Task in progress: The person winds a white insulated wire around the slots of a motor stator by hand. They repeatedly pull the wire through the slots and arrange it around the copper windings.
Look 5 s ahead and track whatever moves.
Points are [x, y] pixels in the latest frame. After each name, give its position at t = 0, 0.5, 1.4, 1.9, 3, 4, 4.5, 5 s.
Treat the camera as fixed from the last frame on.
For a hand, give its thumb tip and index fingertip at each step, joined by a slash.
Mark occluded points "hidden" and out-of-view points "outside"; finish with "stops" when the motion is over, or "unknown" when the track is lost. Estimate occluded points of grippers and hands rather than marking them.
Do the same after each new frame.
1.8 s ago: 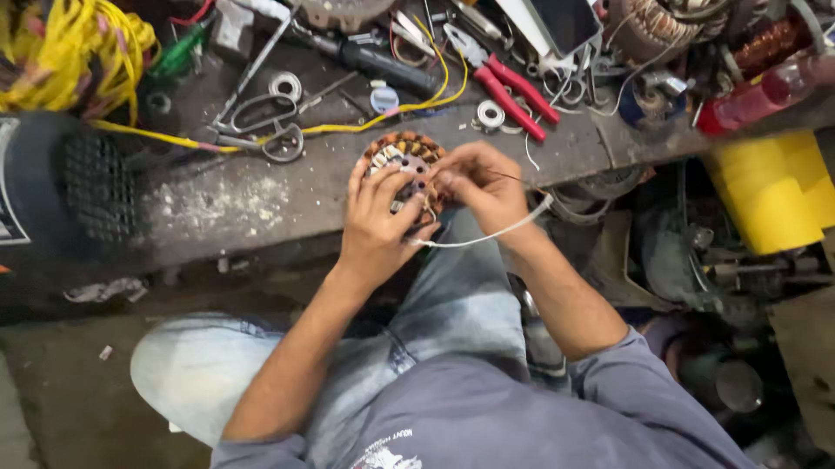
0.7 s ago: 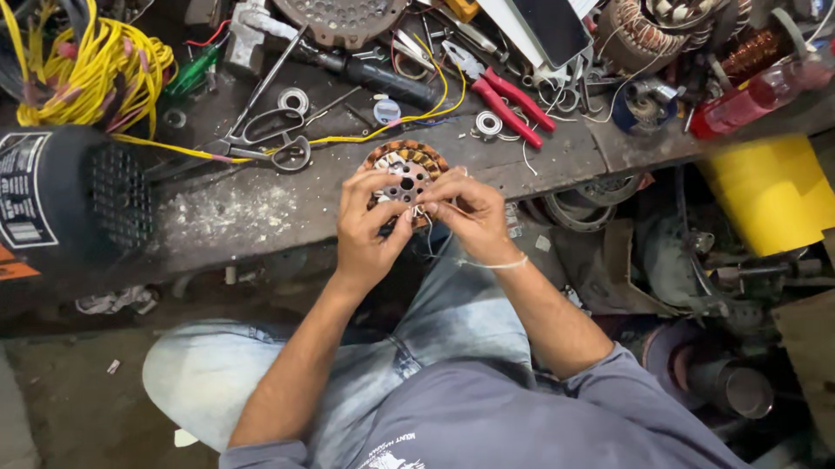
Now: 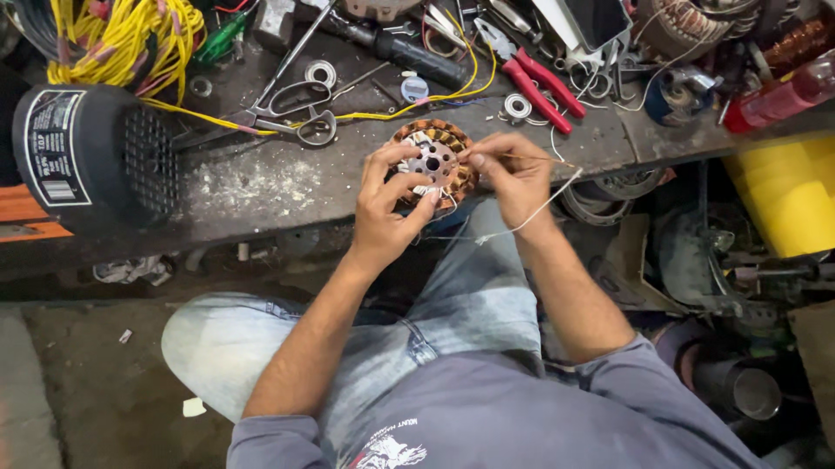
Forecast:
white insulated wire: [522, 224] [477, 195] [453, 155] [447, 154] [437, 177] [419, 173] [439, 191] [445, 212]
left hand: [432, 195]/[426, 185] [403, 181]/[396, 178] [452, 219]/[454, 207] [443, 205]/[441, 198] [435, 204]/[431, 197] [434, 187]/[428, 167] [434, 190]/[440, 180] [438, 188]/[432, 183]
right hand: [474, 155]/[475, 152] [458, 156]/[455, 154] [444, 164]/[438, 158] [438, 160]/[443, 156] [431, 153]/[437, 143] [434, 194]/[432, 181] [443, 231]/[451, 216] [456, 233]/[458, 232]

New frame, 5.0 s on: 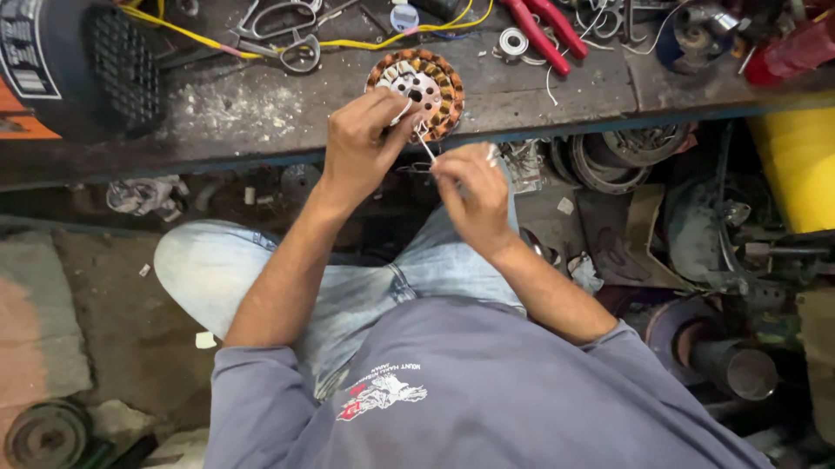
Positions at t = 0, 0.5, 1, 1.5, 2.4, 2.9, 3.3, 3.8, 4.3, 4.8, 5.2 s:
round copper-wound motor stator: [415, 95] [411, 93] [412, 96] [412, 96] [412, 96] [426, 110] [430, 107] [419, 110] [426, 108] [418, 109] [413, 107]
white insulated wire: [425, 146] [406, 165] [363, 162] [333, 70] [503, 158] [475, 155] [452, 153] [489, 178] [521, 181] [518, 158] [513, 163]
left hand: [417, 117]/[412, 111] [415, 104]/[414, 98] [384, 103]/[338, 42] [229, 65]/[233, 74] [321, 37]/[324, 45] [445, 78]/[434, 88] [420, 73]/[421, 86] [419, 78]/[423, 83] [433, 131]/[435, 108] [409, 140]/[406, 134] [411, 145]/[414, 130]
right hand: [438, 172]/[438, 169] [430, 154]/[429, 131] [464, 161]/[457, 156] [639, 239]/[631, 244] [585, 193]/[568, 214] unknown

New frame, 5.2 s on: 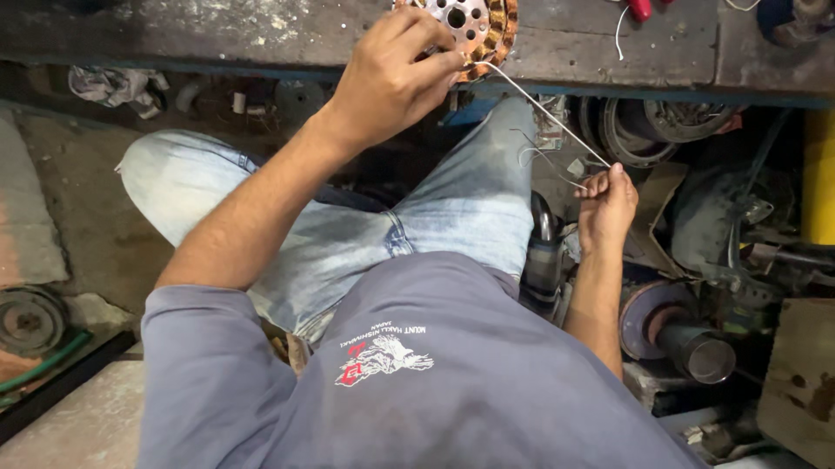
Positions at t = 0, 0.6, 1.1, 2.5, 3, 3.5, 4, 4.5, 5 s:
white insulated wire: [555, 120] [492, 159] [508, 129] [500, 150] [452, 133] [465, 148] [374, 62] [413, 83] [442, 45]
left hand: [449, 79]/[457, 60] [451, 96]/[466, 54] [501, 187]/[512, 145] [424, 136]/[419, 141] [479, 195]/[468, 139] [416, 128]/[411, 136] outside [383, 0]/outside [389, 3]/outside
right hand: [622, 165]/[606, 184] [564, 228]/[569, 255] [528, 201]/[518, 197] [595, 155]/[595, 152] [513, 174]/[510, 173] [525, 172]/[523, 166] [587, 58]/[589, 52] [486, 8]/outside outside

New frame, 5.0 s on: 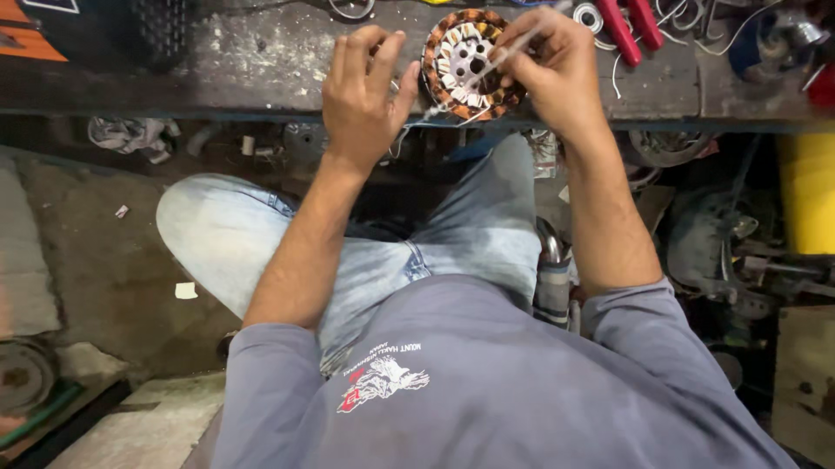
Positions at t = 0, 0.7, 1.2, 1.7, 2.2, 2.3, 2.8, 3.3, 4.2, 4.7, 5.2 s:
round copper-wound motor stator: [472, 65] [472, 65] [472, 65] [473, 68] [473, 64] [474, 64] [471, 64] [474, 66] [529, 89] stops
white insulated wire: [457, 95] [474, 96] [473, 100] [445, 114] [417, 105] [415, 107] [406, 102] [405, 130] [430, 168] [545, 202] [490, 147]
left hand: [413, 62]/[398, 31] [414, 65]/[398, 37] [415, 66]/[398, 40] [415, 64]/[399, 42] [416, 65]/[401, 48] [416, 64]/[399, 50] [416, 63]/[401, 43] [441, 73]/[439, 29] [309, 118]/[371, 88] [620, 150]/[600, 123] unknown
right hand: [497, 51]/[501, 47] [501, 63]/[512, 60] [506, 62]/[507, 59] [488, 73]/[503, 67] [489, 63]/[498, 54] [486, 64]/[496, 57] [483, 81]/[491, 74] [500, 108]/[498, 72] [602, 132]/[592, 136] [641, 260]/[643, 263] [504, 185]/[485, 193]

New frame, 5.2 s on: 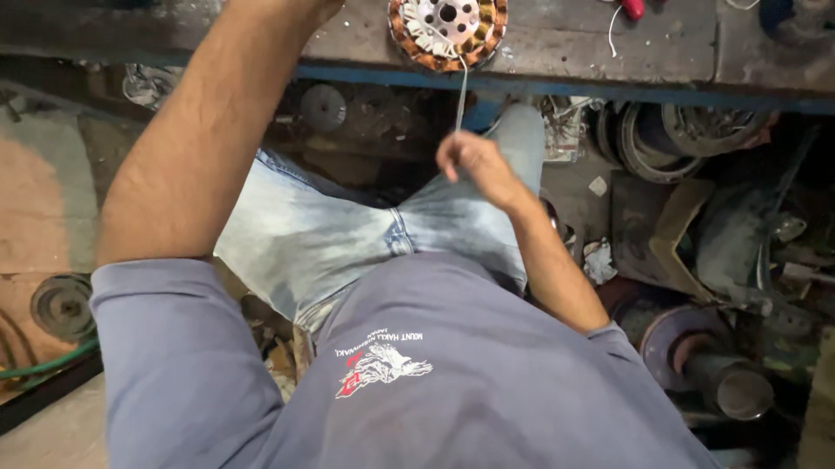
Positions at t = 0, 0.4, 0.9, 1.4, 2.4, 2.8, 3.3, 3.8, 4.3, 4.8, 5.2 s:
white insulated wire: [462, 102] [536, 126] [539, 144] [553, 145] [467, 95] [443, 86] [444, 88] [464, 161] [475, 145] [439, 101] [446, 166]
right hand: [475, 144]/[459, 155] [602, 187]/[594, 220] [594, 213]/[593, 237] [634, 220]/[621, 243] [448, 122]/[451, 116] [481, 114]/[470, 143] [479, 112]/[465, 149] [491, 192]/[486, 188] [540, 162]/[534, 174] [576, 170]/[566, 178] [498, 182]/[502, 183]

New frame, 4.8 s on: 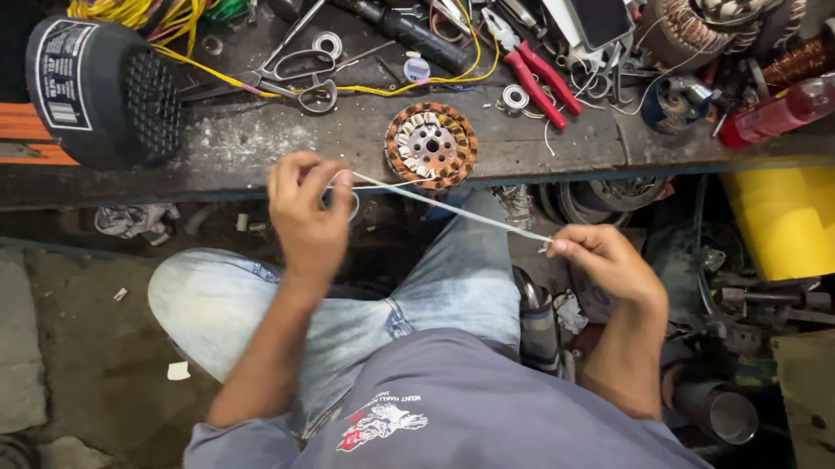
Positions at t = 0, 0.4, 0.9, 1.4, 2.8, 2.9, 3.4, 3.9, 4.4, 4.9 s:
white insulated wire: [437, 205] [446, 253] [420, 192] [429, 209] [443, 195] [440, 189] [357, 159] [366, 173] [371, 180] [377, 178]
left hand: [363, 181]/[355, 170] [461, 257]/[454, 264] [354, 167]/[343, 172] [421, 205]/[425, 201] [447, 202]/[452, 194] [441, 197]/[448, 190] [341, 162]/[339, 164] [349, 161]/[345, 164] stops
right hand: [550, 245]/[543, 252] [490, 262]/[493, 262] [529, 225]/[515, 228] [481, 217]/[468, 208] [470, 169]/[471, 161] [470, 168]/[471, 160] [449, 118]/[447, 112] [438, 121]/[435, 116] [432, 128]/[427, 120] [431, 139]/[430, 132]

